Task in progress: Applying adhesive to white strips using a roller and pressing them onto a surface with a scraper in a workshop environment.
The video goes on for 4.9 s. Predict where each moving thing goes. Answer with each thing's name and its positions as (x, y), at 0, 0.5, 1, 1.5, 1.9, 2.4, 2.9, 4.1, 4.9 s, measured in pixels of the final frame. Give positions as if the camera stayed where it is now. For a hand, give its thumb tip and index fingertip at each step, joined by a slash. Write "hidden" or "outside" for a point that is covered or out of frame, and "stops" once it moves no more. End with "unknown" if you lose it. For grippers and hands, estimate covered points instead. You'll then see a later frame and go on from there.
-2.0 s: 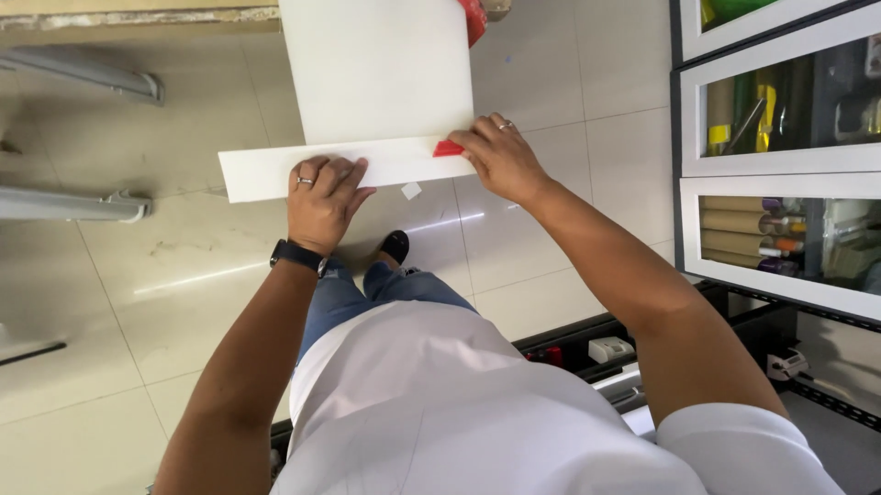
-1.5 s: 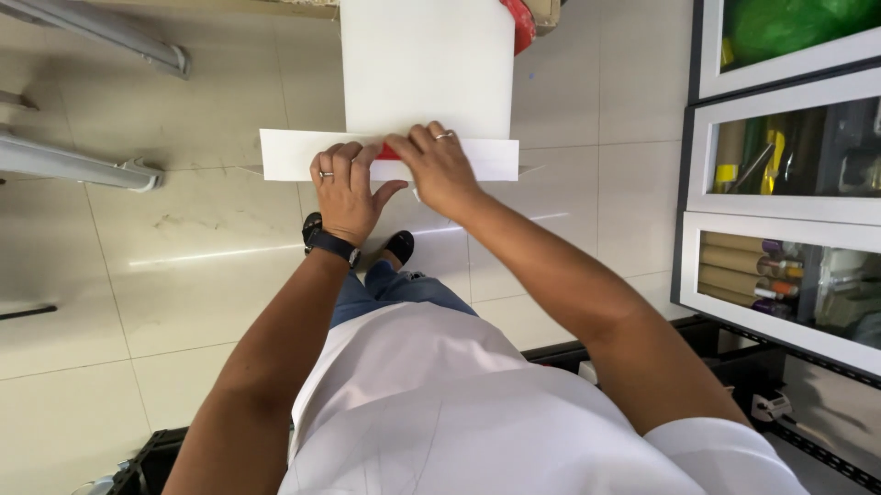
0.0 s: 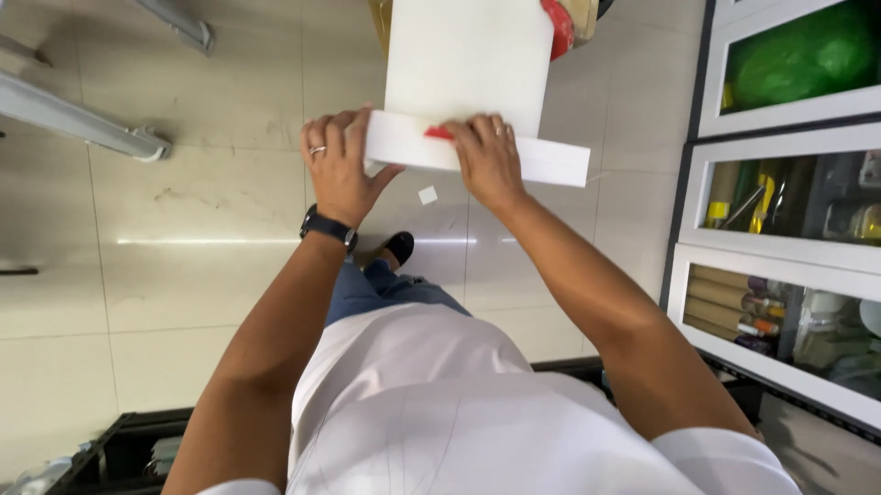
red plastic scraper: (440, 133) (402, 147) (386, 148) (479, 135) (457, 144) (391, 137) (530, 163) (391, 150) (379, 151)
left hand: (403, 164)/(368, 108) (399, 170)/(347, 93) (401, 169)/(348, 96) (399, 169)/(356, 99) (400, 170)/(356, 101) (398, 173)/(354, 103) (394, 165)/(358, 105) (365, 138)/(360, 103) (354, 131)/(356, 105)
right hand: (455, 141)/(446, 130) (420, 151)/(406, 143) (405, 153)/(389, 143) (488, 144)/(484, 130) (468, 154)/(463, 139) (409, 148)/(398, 129) (529, 182)/(546, 154) (403, 163)/(400, 144) (397, 161)/(388, 150)

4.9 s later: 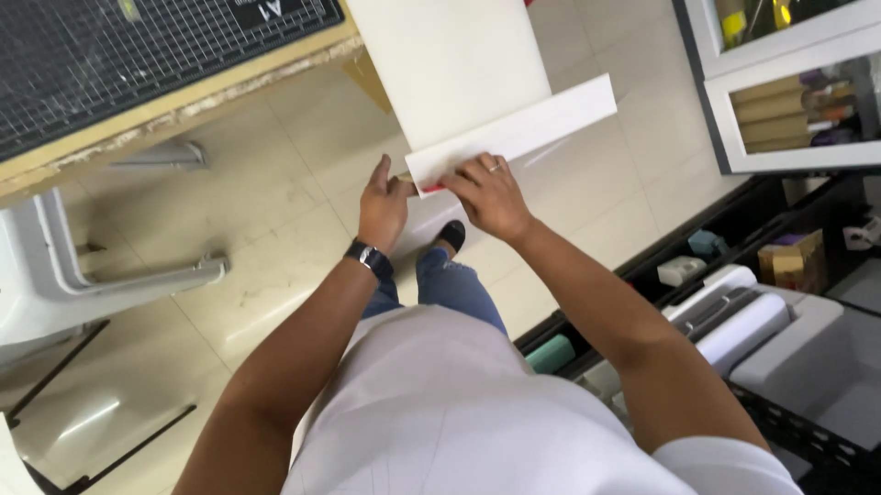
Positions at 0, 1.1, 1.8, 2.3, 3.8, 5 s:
red plastic scraper: (434, 187) (428, 185) (429, 170) (507, 145) (531, 128) (570, 128)
white box tray with paper flaps: (512, 135) (510, 132) (512, 135) (490, 146) (461, 157) (457, 164)
left hand: (402, 182)/(386, 156) (395, 183)/(382, 160) (438, 197)/(395, 137) (417, 208)/(377, 155) (388, 221)/(340, 168) (391, 224)/(340, 174)
right hand: (452, 186)/(441, 183) (444, 181)/(431, 179) (442, 188)/(436, 162) (517, 155)/(514, 143) (538, 144)/(538, 131) (581, 132)/(575, 124)

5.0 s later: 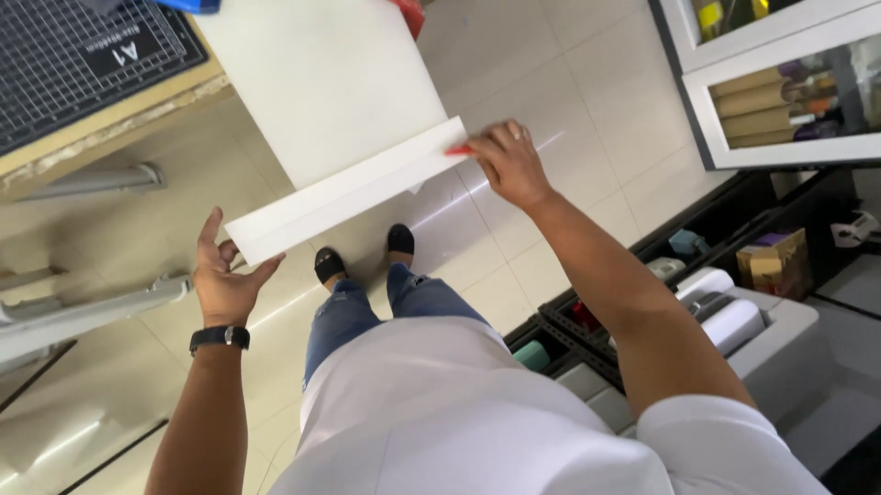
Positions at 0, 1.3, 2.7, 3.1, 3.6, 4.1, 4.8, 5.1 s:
red plastic scraper: (461, 150) (450, 152) (459, 150) (447, 133) (419, 149) (398, 105) (359, 185) (412, 166)
left hand: (275, 259)/(207, 212) (269, 261)/(205, 209) (413, 185)/(412, 164) (401, 188)/(398, 171) (392, 191)/(378, 168) (391, 195)/(353, 178) (272, 255)/(188, 214) (294, 248)/(225, 205)
right hand: (474, 154)/(465, 146) (455, 172)/(462, 149) (476, 153)/(462, 141) (462, 130)/(446, 126) (434, 144)/(417, 140) (429, 112)/(396, 91) (382, 199)/(357, 171) (419, 185)/(419, 156)

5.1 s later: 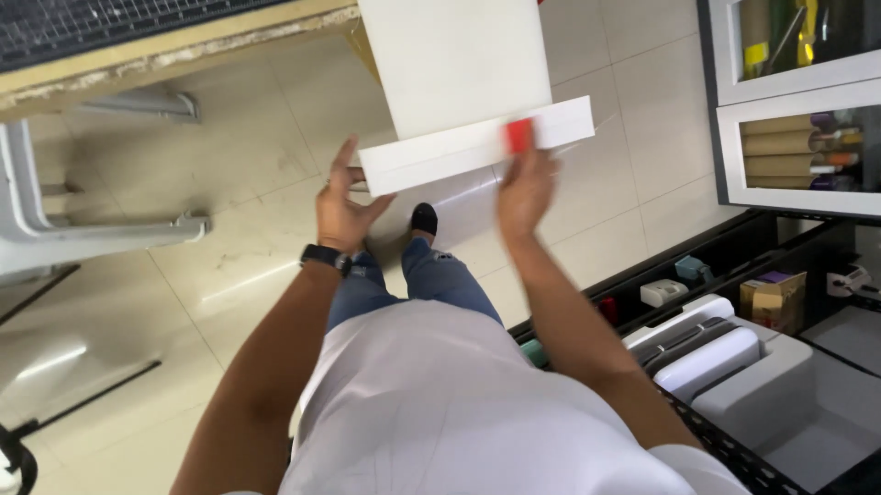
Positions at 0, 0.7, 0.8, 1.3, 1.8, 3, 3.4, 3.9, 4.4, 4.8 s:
red plastic scraper: (519, 138) (469, 143) (439, 157) (407, 174) (397, 165) (399, 157) (472, 141) (412, 157) (580, 130) (576, 127)
white box tray with paper flaps: (476, 146) (498, 134) stops
left hand: (393, 194)/(347, 137) (417, 184)/(380, 130) (419, 186)/(382, 132) (413, 198)/(369, 135) (413, 195)/(369, 139) (421, 187)/(367, 134) (428, 186)/(375, 127) (427, 185)/(366, 129) (425, 187)/(367, 128) (420, 187)/(372, 129)
right hand: (519, 157)/(532, 128) (476, 167)/(481, 132) (450, 181)/(445, 148) (425, 177)/(412, 168) (416, 161)/(402, 158) (414, 152)/(398, 149) (481, 143)/(473, 132) (427, 159)/(410, 147) (577, 143)/(592, 122) (579, 145)/(588, 127)

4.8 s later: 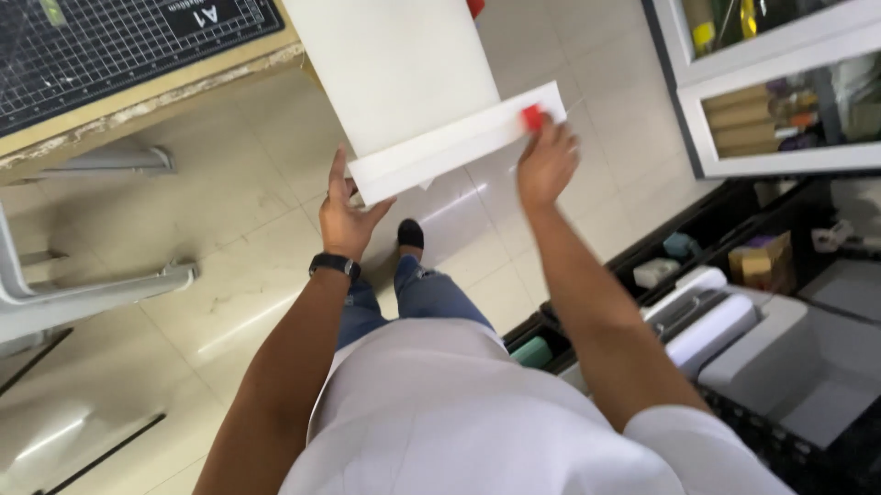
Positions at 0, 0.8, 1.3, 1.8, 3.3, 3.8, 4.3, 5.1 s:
red plastic scraper: (533, 120) (399, 163) (466, 137) (429, 40) (418, 54) stops
white box tray with paper flaps: (457, 143) (406, 162) (406, 160) (406, 165) outside outside outside outside
left hand: (391, 198)/(336, 149) (337, 221)/(277, 171) (338, 220)/(278, 169) (339, 226)/(282, 174) outside outside outside outside
right hand: (540, 137)/(545, 118) (419, 178)/(399, 153) (479, 155)/(474, 133) (435, 55)/(439, 1) (55, 353)/(40, 386) outside unknown

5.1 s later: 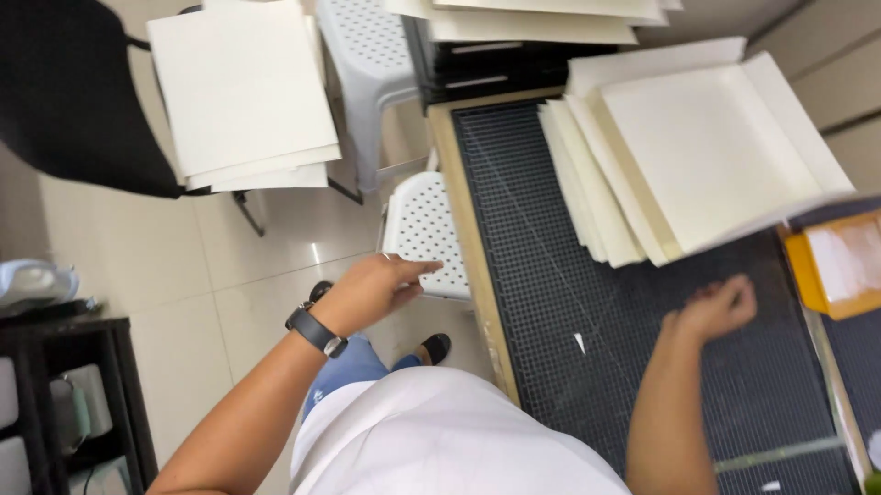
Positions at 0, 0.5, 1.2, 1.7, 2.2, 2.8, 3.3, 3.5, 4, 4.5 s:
left hand: (415, 293)/(433, 268) (273, 185)/(280, 170) (297, 128)/(306, 128) unknown
right hand: (739, 277)/(743, 282) (471, 207)/(484, 197) (456, 161)/(476, 162) (445, 169)/(474, 157) (440, 194)/(485, 169) (455, 162)/(495, 131) outside outside outside outside

